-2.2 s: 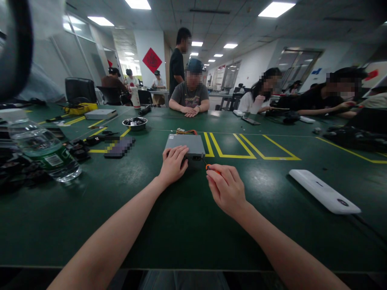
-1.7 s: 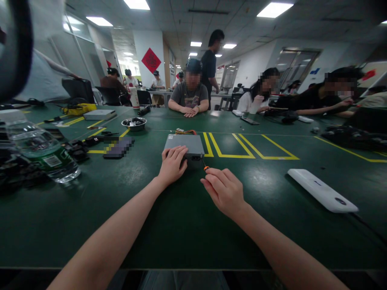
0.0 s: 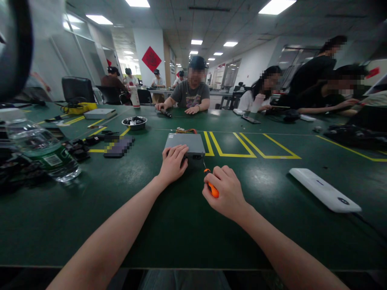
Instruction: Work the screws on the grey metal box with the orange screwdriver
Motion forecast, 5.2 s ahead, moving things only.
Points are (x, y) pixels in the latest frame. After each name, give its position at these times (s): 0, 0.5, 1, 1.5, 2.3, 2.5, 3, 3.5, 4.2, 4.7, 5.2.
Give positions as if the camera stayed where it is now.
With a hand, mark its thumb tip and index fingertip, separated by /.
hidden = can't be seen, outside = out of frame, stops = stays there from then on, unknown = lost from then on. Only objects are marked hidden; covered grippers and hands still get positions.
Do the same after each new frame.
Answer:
orange and black screwdriver: (210, 180) (212, 178) (214, 177) (215, 174) (208, 181) (209, 180) (202, 181) (202, 181) (200, 172) (198, 171) (198, 170)
right hand: (206, 184)/(208, 185) (210, 182)/(210, 182) (212, 180)/(212, 180) (212, 177)/(213, 173) (206, 186)/(205, 184) (206, 187)/(206, 183) (202, 188)/(199, 184) (200, 189)/(198, 185) (203, 183)/(195, 178) (200, 183)/(193, 178) (197, 182)/(193, 176)

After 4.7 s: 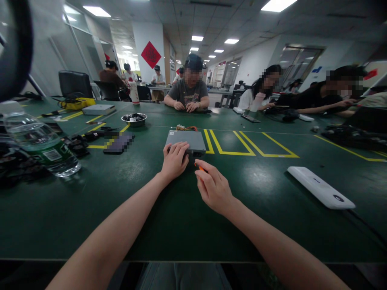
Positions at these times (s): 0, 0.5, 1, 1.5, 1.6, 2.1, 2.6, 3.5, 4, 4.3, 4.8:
orange and black screwdriver: (200, 168) (199, 166) (201, 167) (204, 170) (203, 172) (203, 174) (208, 172) (211, 172) (205, 178) (209, 175) (208, 175)
left hand: (187, 155)/(191, 146) (187, 156)/(191, 147) (174, 144)/(164, 137) (176, 146)/(170, 139) (176, 146)/(170, 140) (184, 152)/(190, 140) (188, 158)/(193, 146) (189, 158)/(193, 146) (191, 156)/(193, 148) stops
right hand: (201, 180)/(194, 174) (198, 178)/(195, 172) (199, 177)/(196, 173) (200, 175)/(201, 167) (201, 177)/(199, 168) (201, 182)/(196, 178) (206, 177)/(205, 173) (207, 174)/(211, 172) (199, 184)/(199, 180) (207, 180)/(206, 178) (205, 178)/(206, 175)

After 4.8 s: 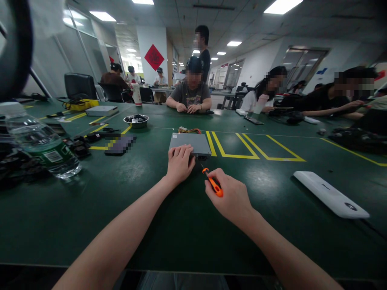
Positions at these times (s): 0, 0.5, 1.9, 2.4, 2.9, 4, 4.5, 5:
orange and black screwdriver: (210, 180) (207, 182) (222, 178) (222, 178) (221, 176) (217, 182) (215, 182) (218, 180)
right hand: (208, 183)/(209, 179) (207, 189)/(203, 186) (220, 181)/(220, 182) (219, 182)/(219, 181) (216, 177)/(219, 174) (208, 186)/(213, 185) (212, 187)/(211, 185) (214, 184)/(215, 179)

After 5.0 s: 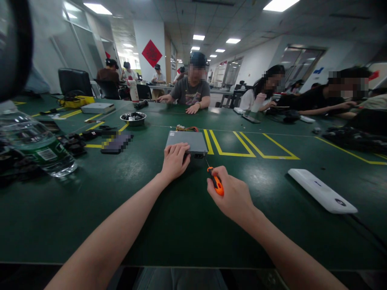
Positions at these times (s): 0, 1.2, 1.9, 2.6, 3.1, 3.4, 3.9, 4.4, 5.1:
right hand: (209, 181)/(211, 177) (221, 180)/(219, 170) (219, 185)/(215, 175) (219, 185)/(215, 176) (219, 185)/(215, 175) (217, 184)/(216, 173) (214, 189)/(205, 183) (215, 189)/(209, 179) (217, 185)/(214, 175)

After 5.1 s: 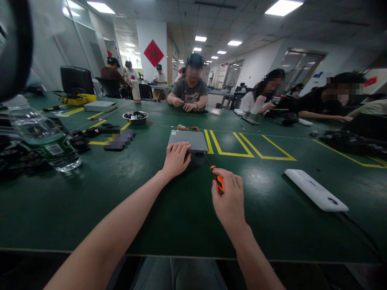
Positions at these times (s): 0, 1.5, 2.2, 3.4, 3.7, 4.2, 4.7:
orange and black screwdriver: (216, 176) (218, 175) (217, 175) (216, 172) (211, 168) (219, 175) (215, 176)
right hand: (216, 181)/(213, 172) (219, 177)/(219, 180) (215, 179)/(216, 174) (214, 177)/(217, 165) (214, 183)/(206, 173) (218, 177)/(221, 173) (211, 180)/(213, 173)

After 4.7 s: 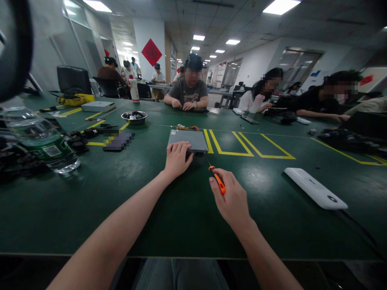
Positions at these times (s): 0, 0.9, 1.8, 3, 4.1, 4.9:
orange and black screwdriver: (216, 176) (215, 180) (214, 179) (206, 179) (203, 166) (204, 172)
right hand: (213, 180)/(214, 173) (215, 185)/(209, 180) (214, 183)/(211, 177) (206, 183)/(201, 177) (205, 176)/(202, 175) (201, 184)/(198, 181)

